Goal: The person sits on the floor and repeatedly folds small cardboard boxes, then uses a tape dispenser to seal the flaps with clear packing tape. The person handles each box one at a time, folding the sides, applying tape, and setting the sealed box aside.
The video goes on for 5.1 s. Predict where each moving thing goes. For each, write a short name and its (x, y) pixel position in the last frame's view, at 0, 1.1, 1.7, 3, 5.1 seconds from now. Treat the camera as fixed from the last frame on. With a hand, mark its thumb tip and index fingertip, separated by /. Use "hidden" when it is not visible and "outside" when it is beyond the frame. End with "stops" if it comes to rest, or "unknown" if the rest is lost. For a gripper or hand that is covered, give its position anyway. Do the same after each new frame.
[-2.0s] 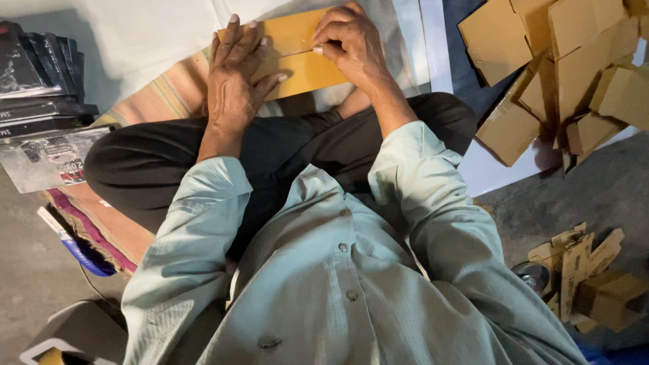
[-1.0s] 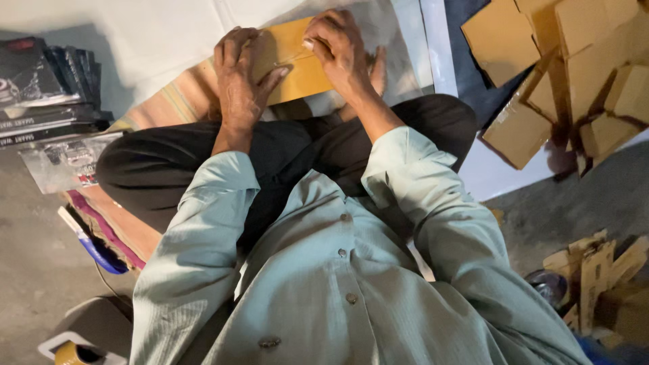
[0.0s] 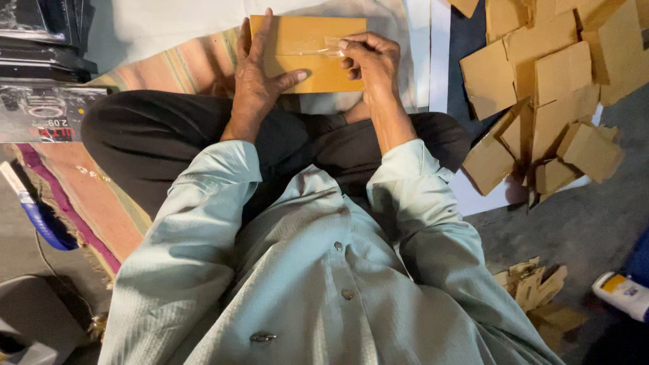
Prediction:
small brown cardboard box: (306, 54) (310, 54) (309, 54) (319, 63) (305, 57)
left hand: (306, 78)/(268, 14) (309, 77)/(271, 13) (304, 75)/(271, 13) (286, 54)/(268, 23) (266, 17)/(251, 17)
right hand: (344, 44)/(343, 41) (344, 47)/(343, 46) (346, 46)/(347, 45) (365, 56)/(379, 45) (321, 98)/(348, 47)

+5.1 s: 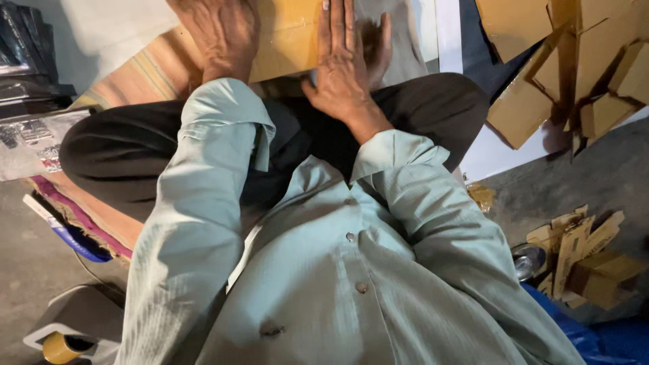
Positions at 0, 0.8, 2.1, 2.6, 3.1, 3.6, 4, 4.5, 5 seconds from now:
small brown cardboard box: (284, 30) (281, 41) (276, 40) (289, 30) (290, 36) (283, 35) (309, 93) stops
left hand: outside (257, 37)/(227, 28) (242, 30)/(229, 29) (197, 34)/(209, 21) (257, 43)/(211, 26) (271, 57)/(215, 34) (230, 37)/(224, 31) outside outside
right hand: (309, 75)/(329, 11) (313, 20)/(344, 11) (284, 31)/outside (382, 4)/(389, 14) (365, 14)/(360, 5) (326, 24)/(344, 11) (382, 47)/(382, 55) outside outside

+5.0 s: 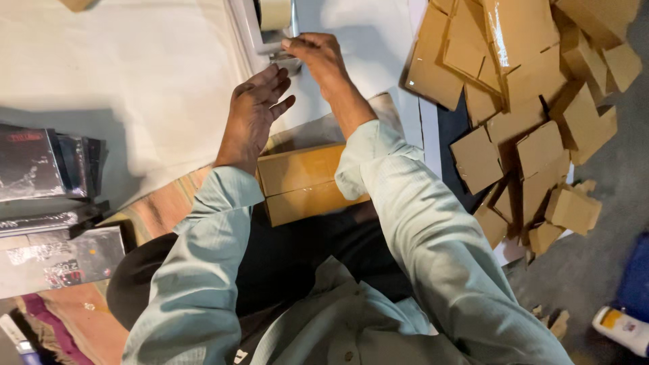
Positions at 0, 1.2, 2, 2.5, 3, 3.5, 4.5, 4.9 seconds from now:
small brown cardboard box: (304, 184) (304, 184) (304, 184) (304, 184) (304, 184) (304, 184) (302, 177) (294, 172)
strip of clear tape: hidden (282, 74) (276, 96) (311, 141) (326, 198) (346, 170) (316, 164) (319, 165)
left hand: (270, 88)/(276, 68) (260, 100)/(273, 69) (270, 89)/(265, 103) (309, 143)/(309, 132) (323, 199)/(320, 192) (319, 187)/(301, 172) (314, 199)/(312, 176) (324, 186)/(318, 162)
right hand: (288, 44)/(287, 48) (288, 83)/(304, 68) (278, 96)/(284, 83) (325, 143)/(325, 140) (331, 196)/(330, 194) (353, 168)/(352, 164) (334, 163)/(335, 164) (333, 163)/(339, 168)

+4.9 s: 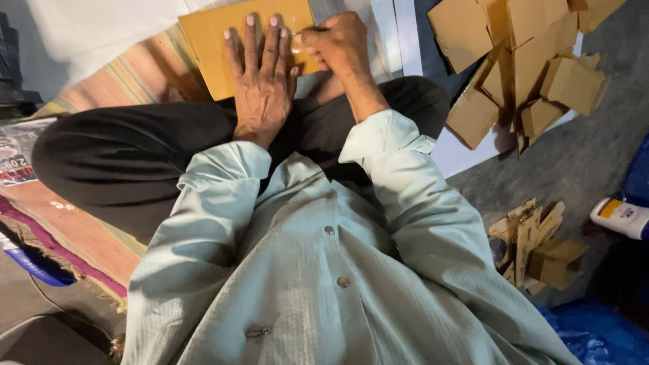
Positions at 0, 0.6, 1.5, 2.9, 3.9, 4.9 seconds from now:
small brown cardboard box: (248, 46) (258, 44) (264, 36) (238, 24) stops
left hand: (293, 67)/(279, 32) (292, 79)/(242, 31) (256, 70)/(221, 28) outside outside outside
right hand: (305, 39)/(314, 47) (290, 86)/(292, 20) (290, 138)/(302, 78) outside outside outside

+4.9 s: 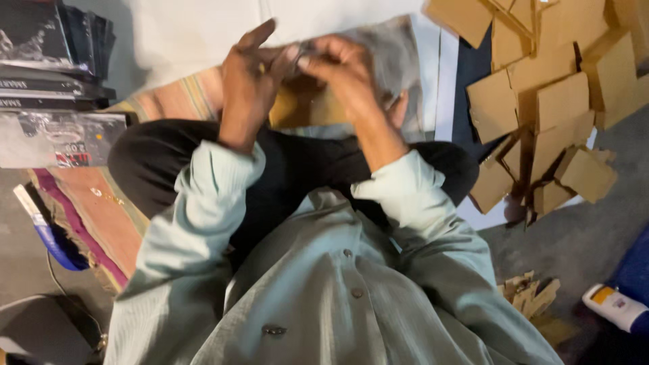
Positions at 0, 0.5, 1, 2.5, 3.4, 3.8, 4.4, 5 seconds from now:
small brown cardboard box: (302, 101) (302, 101) (306, 101) (317, 89) (328, 83) (329, 94) (326, 103) (350, 94)
strip of clear tape: (302, 55) (303, 129) (301, 93) hidden hidden hidden hidden hidden
left hand: (294, 55)/(291, 51) (297, 134)/(292, 122) (301, 160)/(288, 135) (294, 140)/(289, 119) (317, 103)/(308, 71) (328, 77)/(306, 67) (300, 63)/(284, 71) (304, 60)/(287, 72)
right hand: (303, 62)/(305, 50) (307, 135)/(310, 131) (298, 84)/(298, 81) unknown

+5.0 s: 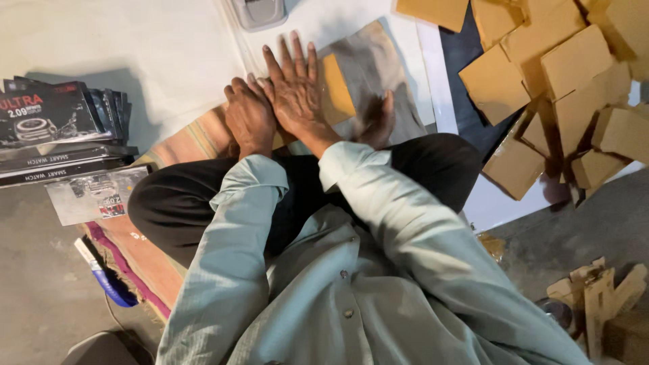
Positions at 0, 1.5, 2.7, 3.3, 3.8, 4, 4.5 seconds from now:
small brown cardboard box: (309, 93) (350, 58) hidden hidden hidden hidden hidden
left hand: (256, 74)/(248, 89) (322, 168)/(304, 164) (329, 147)/(310, 149) (329, 137)/(308, 145) stops
right hand: (266, 77)/(273, 39) (369, 107)/(370, 99) (440, 161)/(440, 161) (454, 187)/(454, 186) (472, 176)/(466, 179) (480, 170)/(472, 173) (482, 164)/(473, 168)

